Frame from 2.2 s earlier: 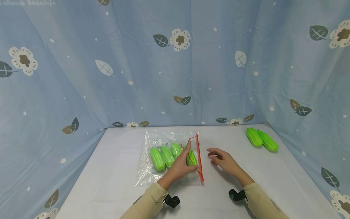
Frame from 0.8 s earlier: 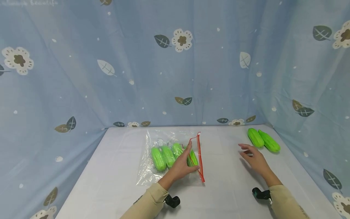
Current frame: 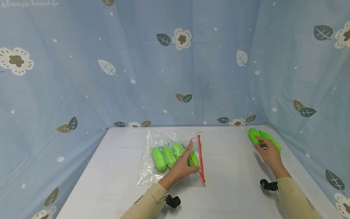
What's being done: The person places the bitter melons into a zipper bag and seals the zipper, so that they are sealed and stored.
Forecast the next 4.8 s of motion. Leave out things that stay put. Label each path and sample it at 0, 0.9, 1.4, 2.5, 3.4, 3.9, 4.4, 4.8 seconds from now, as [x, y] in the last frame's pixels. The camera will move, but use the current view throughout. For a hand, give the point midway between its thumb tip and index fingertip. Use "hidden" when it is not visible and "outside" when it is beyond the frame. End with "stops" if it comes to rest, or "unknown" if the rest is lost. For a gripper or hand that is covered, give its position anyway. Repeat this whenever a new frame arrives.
green bitter melon: [256, 137] [256, 137] [255, 138] [247, 146] [232, 156] [225, 160] stops
right hand: [255, 142] [256, 138] [254, 140] [246, 147] [230, 158] [223, 162] stops

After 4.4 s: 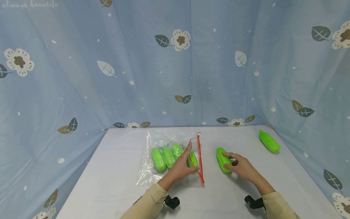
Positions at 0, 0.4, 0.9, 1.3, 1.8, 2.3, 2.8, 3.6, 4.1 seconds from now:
green bitter melon: [224, 160] [223, 160] [220, 159] [216, 158] [210, 159] [205, 159] [202, 158] [199, 158] [195, 158]
right hand: [222, 161] [222, 161] [219, 161] [215, 160] [209, 162] [204, 161] [201, 160] [197, 158] [194, 157]

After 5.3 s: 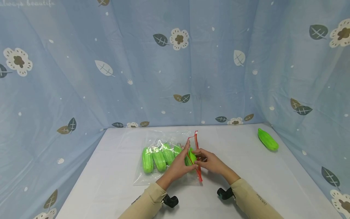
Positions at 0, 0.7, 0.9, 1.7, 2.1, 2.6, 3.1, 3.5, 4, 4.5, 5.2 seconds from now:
right hand: [192, 159] [192, 161] [192, 161] [193, 161] [199, 159] [210, 158] [226, 155] [238, 154] [255, 152] [269, 149] [272, 144]

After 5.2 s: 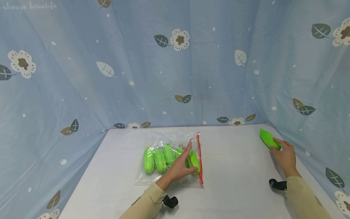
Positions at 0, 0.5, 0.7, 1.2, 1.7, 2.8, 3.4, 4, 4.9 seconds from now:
green bitter melon with pointed tip: [270, 140] [269, 140] [268, 141] [261, 145] [251, 149] [225, 158] [218, 160] [216, 159] [207, 152]
right hand: [275, 144] [272, 144] [271, 146] [264, 149] [254, 154] [228, 163] [221, 165] [219, 164] [210, 158]

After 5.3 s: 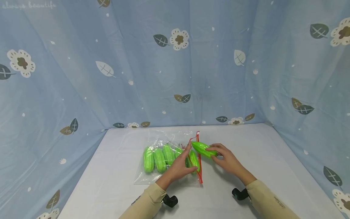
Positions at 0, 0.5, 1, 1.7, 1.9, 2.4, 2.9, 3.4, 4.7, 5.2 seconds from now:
green bitter melon with pointed tip: [205, 150] [203, 147] [201, 147] [194, 145] [192, 144] [190, 144] [188, 144] stops
right hand: [207, 155] [204, 151] [202, 151] [197, 147] [198, 145] [196, 146] [197, 147] [197, 147] [201, 156] [200, 160]

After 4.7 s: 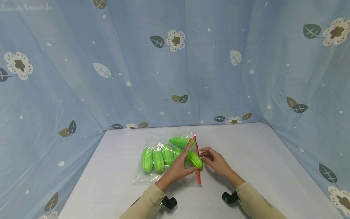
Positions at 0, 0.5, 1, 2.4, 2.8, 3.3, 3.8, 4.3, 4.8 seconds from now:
left hand: [192, 156] [192, 156] [192, 156] [192, 150] [186, 142] [184, 132] [188, 131] [191, 131] [191, 133]
right hand: [199, 155] [198, 159] [199, 160] [205, 149] [203, 145] [198, 137] [195, 134] [193, 135] [192, 135]

